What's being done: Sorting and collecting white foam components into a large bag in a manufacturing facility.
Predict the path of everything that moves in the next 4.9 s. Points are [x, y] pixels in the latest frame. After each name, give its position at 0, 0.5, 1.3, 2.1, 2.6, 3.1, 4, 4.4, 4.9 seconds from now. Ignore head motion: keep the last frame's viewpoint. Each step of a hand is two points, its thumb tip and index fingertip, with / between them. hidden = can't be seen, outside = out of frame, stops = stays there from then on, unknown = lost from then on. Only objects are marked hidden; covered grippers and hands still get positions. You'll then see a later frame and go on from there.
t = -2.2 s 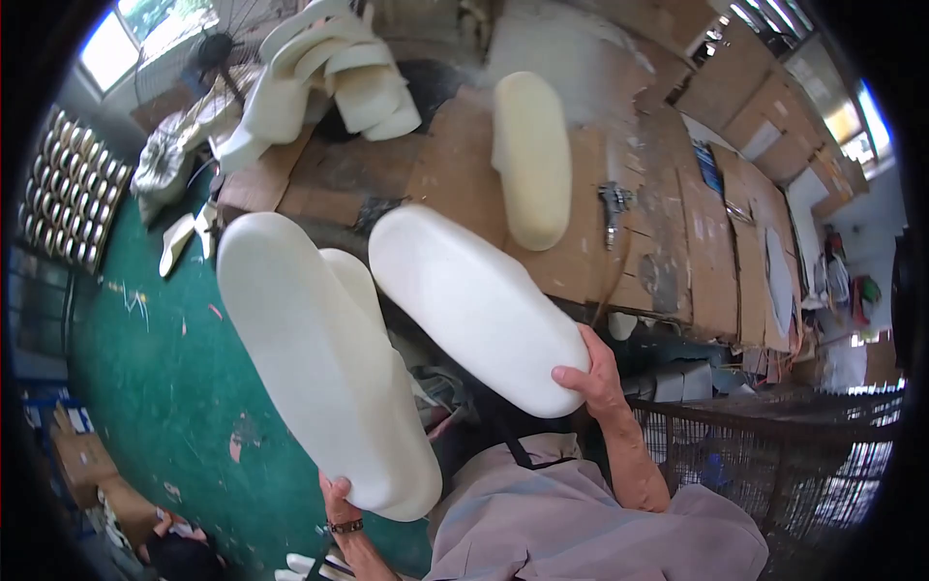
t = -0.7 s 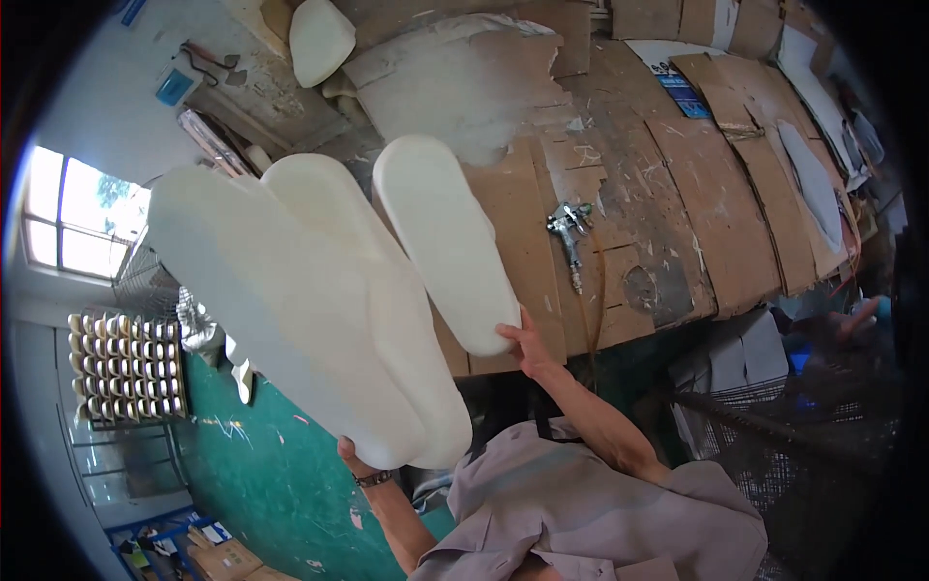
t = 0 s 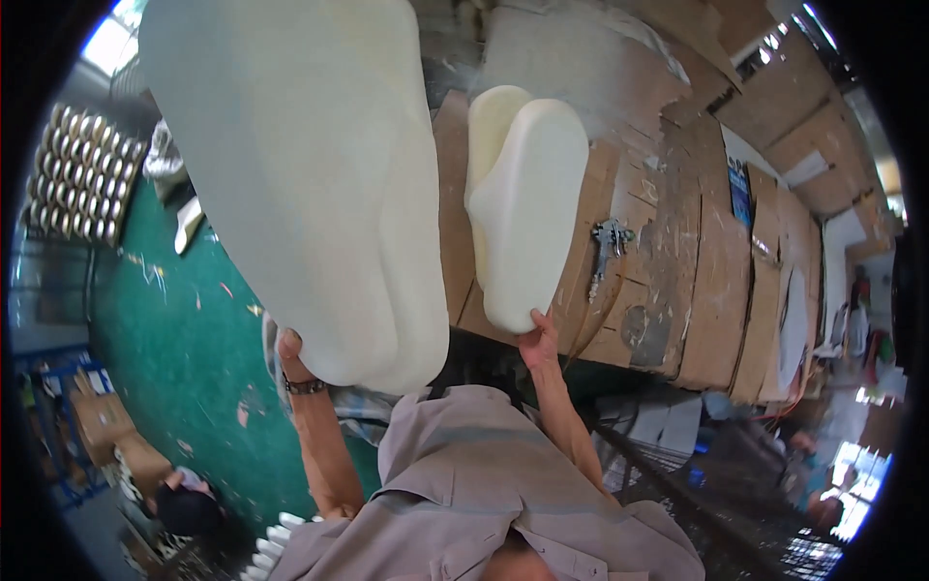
white foam seat pad: [279, 174] [305, 195] [556, 170] [622, 192] [527, 167] [549, 182] [530, 180] [541, 184] [530, 185]
white foam seat pad: [415, 254] [432, 204] hidden hidden hidden hidden hidden hidden hidden
white foam seat pad: [530, 212] [514, 205] hidden [479, 168] hidden hidden hidden hidden hidden
metal spray gun: [607, 247] [607, 247] [607, 247] [607, 247] [607, 247] [607, 247] [662, 301] [663, 427] [608, 523]
left hand: [281, 331]/[302, 295] [306, 344]/[328, 295] [533, 313]/[482, 250] [536, 226]/[502, 201] [458, 210]/[458, 211] [540, 234]/[480, 188] [520, 214]/[486, 184] [524, 272]/[474, 232] [520, 271]/[473, 233]
right hand: [532, 313]/[540, 290] [520, 308]/[534, 280] [589, 278]/[587, 248] [621, 304]/[620, 273] [555, 265]/[568, 233] [570, 271]/[558, 255] [634, 317]/[660, 307] [645, 431]/[655, 415] [585, 520]/[633, 487]

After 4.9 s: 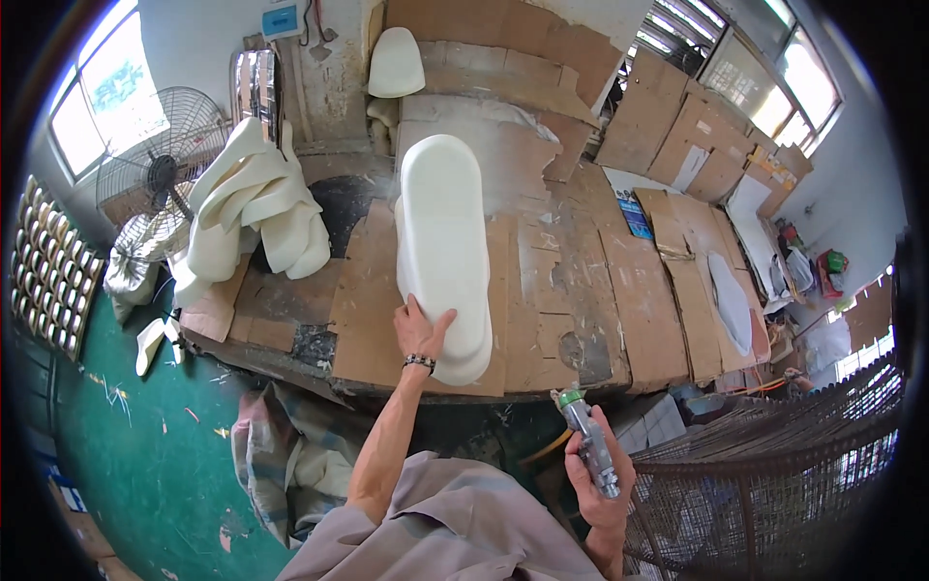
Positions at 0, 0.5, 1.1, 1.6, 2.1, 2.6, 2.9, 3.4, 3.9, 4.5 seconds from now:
white foam seat pad: [444, 244] [443, 245] [439, 250] [439, 250] [439, 250] [439, 250] [444, 251] [445, 252] [462, 241] [498, 202]
metal spray gun: [588, 439] [574, 436] [598, 445] [608, 465] [615, 489] [624, 503] [645, 474] [611, 448] [608, 448] [617, 448]
left hand: [453, 314]/[411, 295] [452, 316]/[409, 295] [419, 369]/[407, 356] [374, 481]/[373, 486] [388, 440]/[386, 435] [415, 358]/[407, 349] [444, 345]/[417, 348] [472, 358]/[415, 336] [465, 321]/[415, 304] [516, 268]/[450, 245]
right hand: [571, 458]/[596, 409] [549, 451]/[582, 404] [580, 464]/[607, 422] [592, 486]/[612, 442] [605, 504]/[617, 468] [617, 516]/[627, 481] [629, 491]/[646, 453] [596, 468]/[612, 428] [594, 467]/[608, 429] [596, 470]/[613, 437]

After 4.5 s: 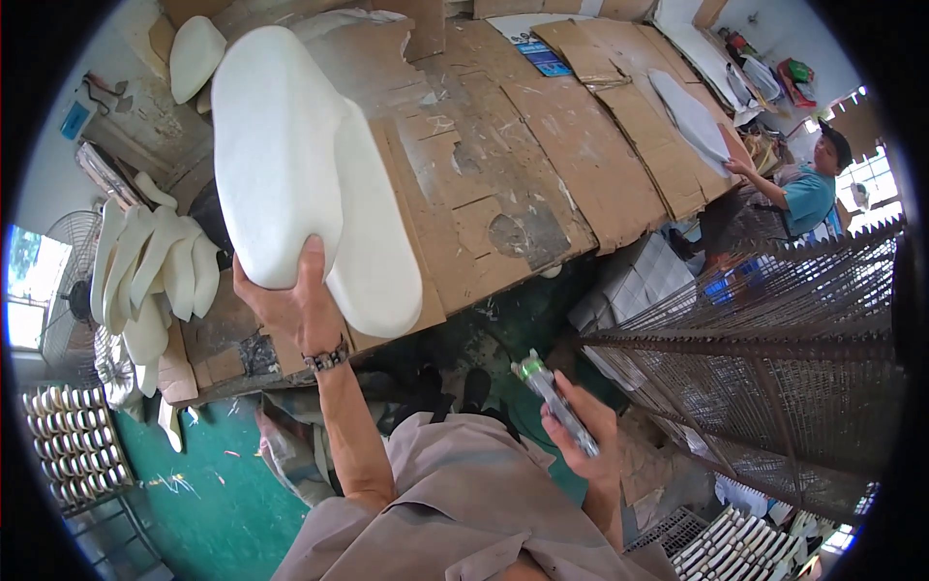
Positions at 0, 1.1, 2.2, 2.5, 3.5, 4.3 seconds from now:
white foam seat pad: [276, 157] [480, 160] [496, 168] stops
white foam seat pad: [377, 232] [377, 232] [349, 212] [339, 215] [347, 209] [352, 209]
metal spray gun: [555, 402] [362, 307] [400, 231] [388, 240] [497, 381] [552, 412]
left hand: [314, 232]/[250, 242] [512, 225]/[465, 196] [319, 240]/[309, 253] [304, 248]/[310, 252] [335, 245]/[310, 248] [350, 293]/[355, 298]
right hand: [546, 419]/[555, 376] [381, 322]/[361, 281] [390, 239]/[404, 211] [388, 253]/[398, 220] [493, 396]/[497, 342] [548, 428]/[555, 379]

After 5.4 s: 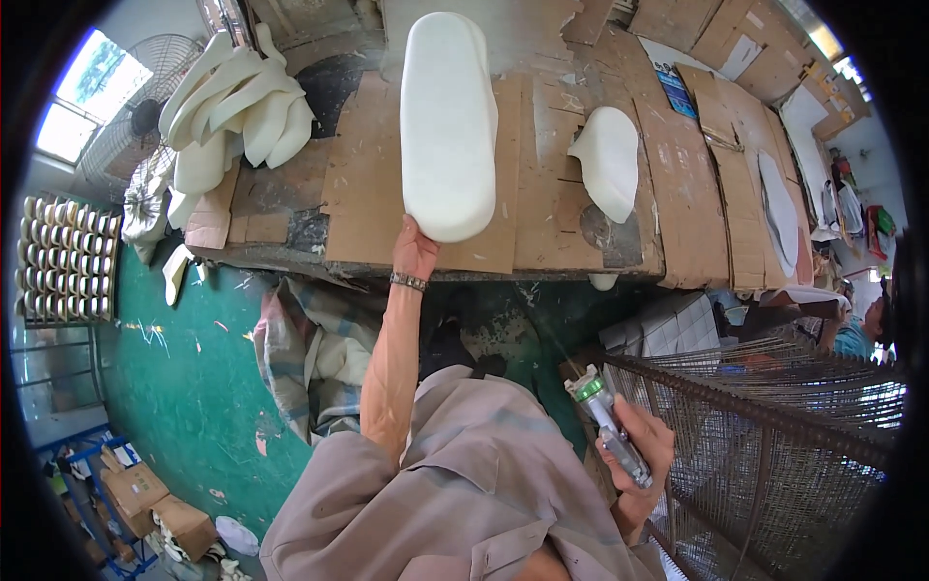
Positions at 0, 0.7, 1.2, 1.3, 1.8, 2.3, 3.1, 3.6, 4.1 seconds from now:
white foam seat pad: [449, 128] [452, 124] [456, 130] [457, 128] [445, 17] outside outside stops
metal spray gun: [608, 424] [632, 444] [667, 384] [666, 354] [525, 221] [521, 216] [554, 211] [602, 286] [608, 356]
left hand: [406, 214]/[419, 201] [404, 211]/[420, 199] [415, 213]/[425, 204] [411, 210]/[420, 201] [399, 93]/[409, 81] outside [442, 202]/[416, 194] [432, 201]/[418, 197] [428, 218]/[423, 218]
right hand: [603, 439]/[621, 393] [616, 468]/[637, 424] [644, 398]/[671, 353] [644, 364]/[671, 320] [519, 232]/[530, 201] [512, 227]/[529, 197] [541, 224]/[563, 176] [591, 305]/[615, 254] [601, 377]/[622, 324]

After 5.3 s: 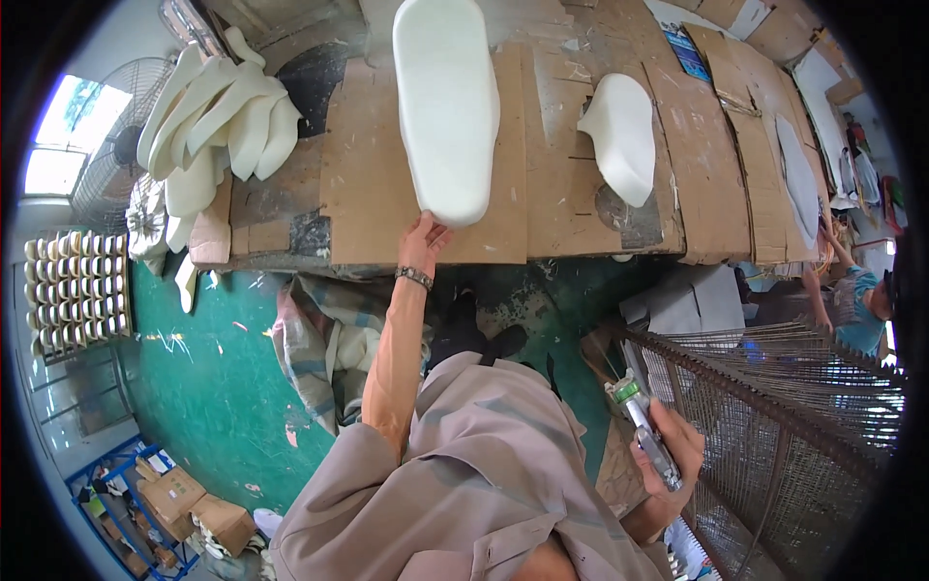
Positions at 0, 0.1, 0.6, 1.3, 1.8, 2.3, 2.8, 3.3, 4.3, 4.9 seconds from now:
white foam seat pad: [447, 107] [447, 105] [437, 92] outside outside outside outside hidden hidden hidden
metal spray gun: [643, 428] [657, 402] [644, 323] [598, 257] [574, 197] [580, 245] [600, 336] [613, 381] [621, 428] [658, 362]
left hand: [424, 212]/[433, 213] [424, 209]/[434, 213] [395, 174]/[413, 154] outside outside [419, 200]/[411, 196] [421, 218]/[420, 217] [416, 321]/[417, 324] [418, 256]/[421, 251] [429, 216]/[433, 210]
right hand: [631, 444]/[651, 399] [644, 419]/[673, 370] [631, 343]/[657, 288] [587, 279]/[614, 229] [567, 225]/[585, 164] [573, 266]/[589, 202] [598, 352]/[624, 294] [605, 405]/[631, 349] [616, 449]/[627, 401] [641, 372]/[669, 326]

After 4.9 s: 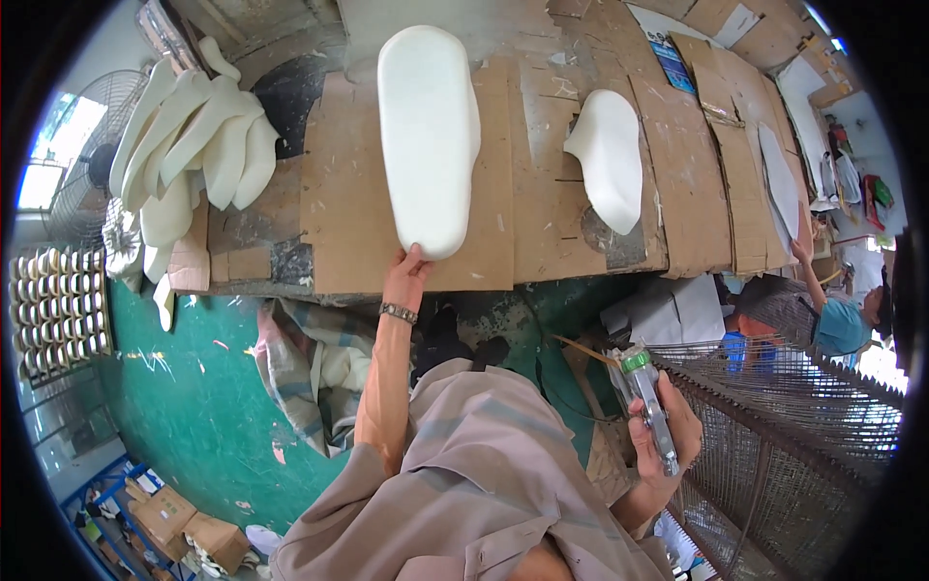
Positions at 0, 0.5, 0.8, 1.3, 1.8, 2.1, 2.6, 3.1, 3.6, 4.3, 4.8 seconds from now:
white foam seat pad: [428, 141] [474, 95] [600, 101] [598, 132] stops
yellowish foam seat pad: hidden [428, 128] [428, 128] [428, 128] [428, 128] [428, 128] [428, 128] [428, 128] [428, 128] [477, 90] [600, 103]
metal spray gun: [649, 408] [624, 379] [625, 397] [616, 392] [586, 381] [600, 359] [598, 382] [607, 407] [643, 395] [609, 323] [612, 346]
left hand: [414, 247]/[417, 238] [431, 191]/[433, 164] [578, 143]/[581, 128] [586, 185]/[584, 186] [449, 274]/[454, 268] [419, 297]/[420, 293] [403, 351]/[408, 354] [414, 320]/[414, 316] [408, 234]/[412, 230] [439, 162]/[443, 141] [603, 123]/[599, 119]
right hand: [633, 417]/[660, 374] [611, 396]/[639, 348] [612, 412]/[641, 368] [603, 407]/[631, 361] [578, 398]/[599, 342] [591, 376]/[615, 322] [601, 394]/[620, 343] [599, 435]/[611, 386] [631, 405]/[654, 359] [594, 342]/[621, 289] [602, 363]/[627, 313]

